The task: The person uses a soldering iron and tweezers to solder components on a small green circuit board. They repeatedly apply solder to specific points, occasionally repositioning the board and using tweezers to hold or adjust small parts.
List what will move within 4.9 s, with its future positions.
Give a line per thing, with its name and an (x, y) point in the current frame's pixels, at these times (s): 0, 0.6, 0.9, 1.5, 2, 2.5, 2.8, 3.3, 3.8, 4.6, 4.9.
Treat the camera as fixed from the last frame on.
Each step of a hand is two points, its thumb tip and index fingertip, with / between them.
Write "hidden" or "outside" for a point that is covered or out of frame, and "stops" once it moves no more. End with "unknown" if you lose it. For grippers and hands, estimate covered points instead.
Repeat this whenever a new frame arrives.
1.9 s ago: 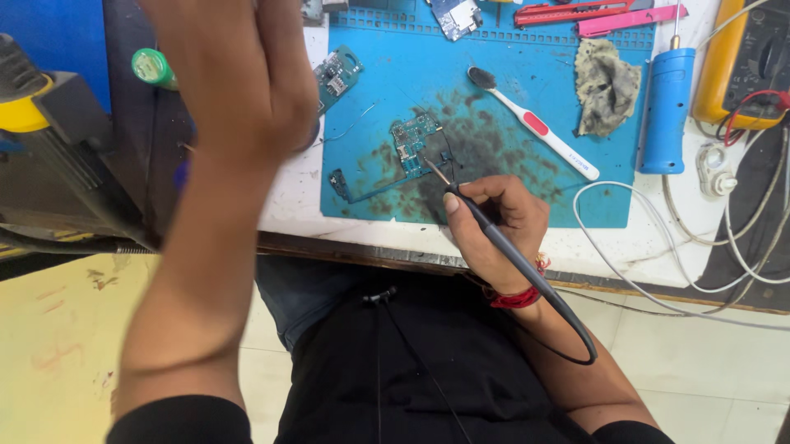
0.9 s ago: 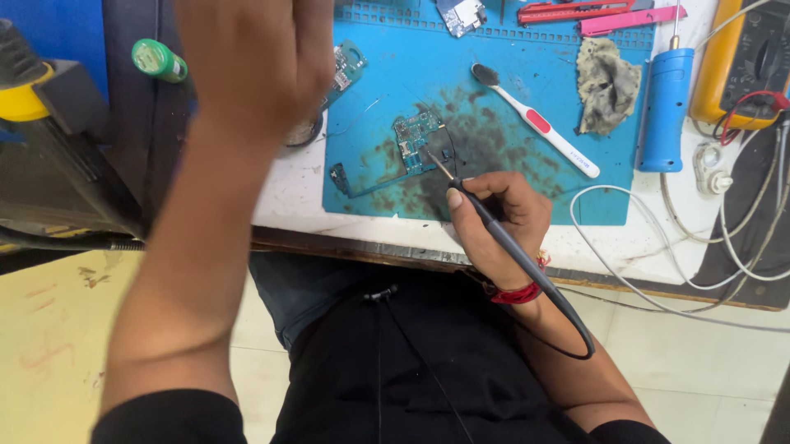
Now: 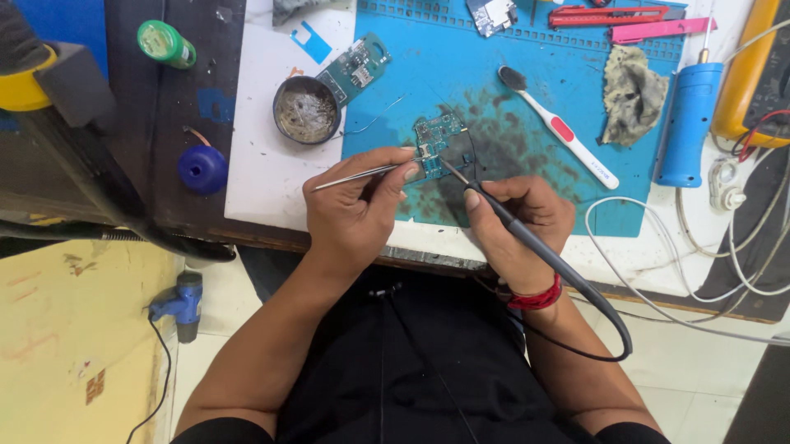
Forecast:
metal tweezers: (364, 174) (390, 181) (390, 183) (390, 182) (387, 180) stops
left hand: (410, 168)/(408, 146) (425, 171)/(421, 161) stops

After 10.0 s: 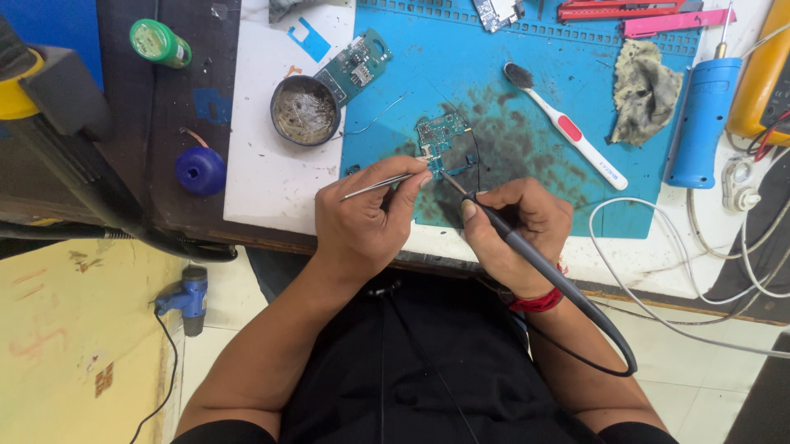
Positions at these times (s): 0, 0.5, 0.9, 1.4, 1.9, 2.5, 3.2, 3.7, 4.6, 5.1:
black soldering iron: (516, 242) (514, 243) (516, 243) (514, 242) (509, 231) (494, 240) (492, 244) (539, 210) (545, 202) hidden
metal tweezers: (384, 184) (385, 184) (385, 184) (384, 183) (385, 183) (384, 183) (384, 182) (387, 184) (359, 193) (311, 195)
small green circuit board with long thin arm: (441, 142) (442, 142) (442, 142) (440, 141) (442, 141) (442, 141) (442, 140) (442, 140) (444, 153) (436, 168)
left hand: (426, 175)/(420, 164) (426, 176)/(420, 165) (426, 175)/(420, 164) (427, 174)/(420, 165) (427, 174)/(421, 164) (426, 175)/(421, 165) (427, 174)/(419, 164) (429, 176)/(420, 162) (402, 174)/(392, 163) (364, 176)/(356, 161)
right hand: (470, 202)/(484, 203) (470, 203)/(484, 204) (470, 202)/(484, 203) (471, 202)/(485, 203) (469, 197)/(486, 195) (458, 202)/(479, 196) (458, 199)/(480, 196) (504, 167)/(517, 166) (501, 142)/(516, 124) unknown

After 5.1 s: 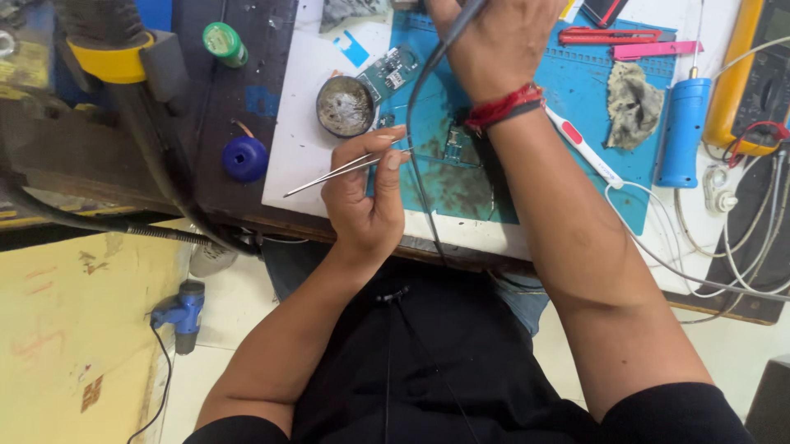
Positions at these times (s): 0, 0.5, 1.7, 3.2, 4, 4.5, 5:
black soldering iron: hidden hidden (497, 145) (535, 204) (517, 207) stops
metal tweezers: (346, 170) (341, 172) (372, 126) (385, 139) (393, 136) (400, 139) (402, 144)
small green circuit board with long thin arm: (460, 143) (460, 143) (472, 122) (476, 133) stops
left hand: (393, 154)/(388, 140) (392, 155)/(386, 142) (413, 133)/(414, 117) (432, 138)/(426, 128) (437, 134)/(432, 127) (440, 136)/(433, 131) (443, 142)/(436, 134)

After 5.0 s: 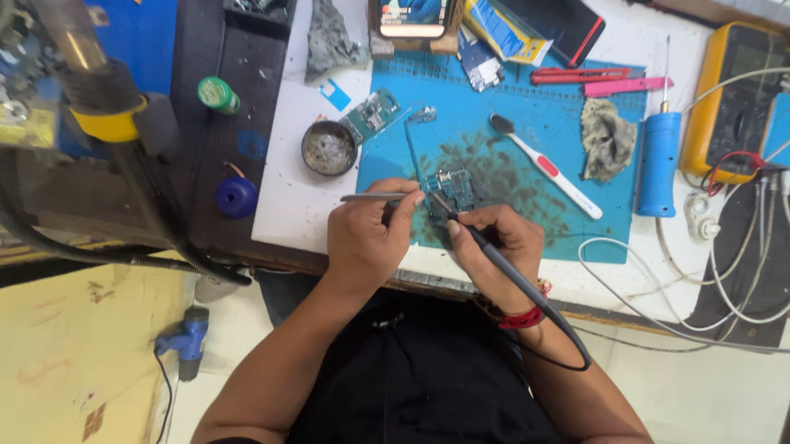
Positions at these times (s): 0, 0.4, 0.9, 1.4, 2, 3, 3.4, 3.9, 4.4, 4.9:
black soldering iron: (492, 254) (494, 261) (526, 145) outside (472, 9) (467, 23) (509, 32) (518, 169) (505, 254) (492, 253)
metal tweezers: (383, 197) (382, 203) (361, 204) (348, 203) (346, 206) (349, 197) (344, 197) (360, 191) (376, 191) (375, 191)
small green circuit board with long thin arm: (451, 191) (451, 191) (451, 191) (451, 191) (451, 191) (451, 191) (451, 191) (451, 191) (439, 180) (438, 180)
left hand: (420, 194)/(414, 187) (419, 198)/(414, 193) (409, 196)/(402, 184) (398, 195)/(390, 180) (394, 196)/(386, 185) (397, 192)/(389, 182) (394, 192)/(385, 181) (403, 188)/(398, 180) (414, 185)/(407, 183) (413, 184)/(406, 181)
right hand: (454, 223)/(464, 219) (454, 228)/(463, 222) (471, 122)/(523, 89) outside (401, 28)/outside (419, 26)/outside (455, 33)/outside (495, 139)/(506, 100) (473, 224)/(482, 215) (457, 225)/(468, 219)

